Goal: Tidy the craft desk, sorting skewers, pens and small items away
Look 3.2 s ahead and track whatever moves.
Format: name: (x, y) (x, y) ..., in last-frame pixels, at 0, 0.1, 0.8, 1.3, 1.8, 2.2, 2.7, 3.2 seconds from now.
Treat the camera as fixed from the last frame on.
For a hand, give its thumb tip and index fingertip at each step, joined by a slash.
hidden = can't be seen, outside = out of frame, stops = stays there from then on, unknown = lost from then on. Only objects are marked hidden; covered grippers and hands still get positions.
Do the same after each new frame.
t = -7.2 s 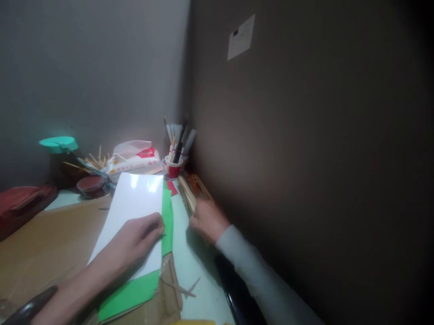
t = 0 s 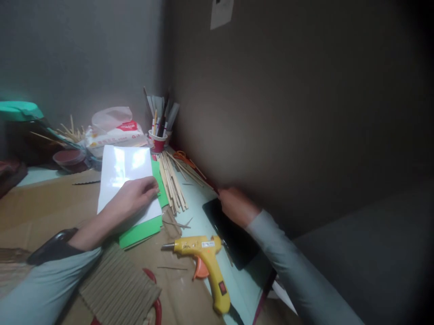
few thin bamboo skewers: (198, 177) (198, 178) (190, 172) stops
short wooden stick piece: hidden hidden (139, 187) (49, 288) outside hidden hidden hidden
corrugated cardboard sheet: (119, 287) (119, 287) (119, 287) (119, 287) (119, 287) (113, 274) (115, 273) (128, 261)
red-handled scissors: (146, 307) (146, 307) (146, 307) (146, 307) (146, 307) outside outside outside
left hand: (162, 187)/(156, 193) (163, 185)/(157, 191) (145, 184)/(130, 185) (73, 294)/(59, 283) unknown
right hand: (215, 203)/(218, 201) (217, 210)/(217, 204) (240, 222)/(230, 209) (190, 287)/(179, 296) (166, 309)/(153, 323) outside/(95, 324) outside outside

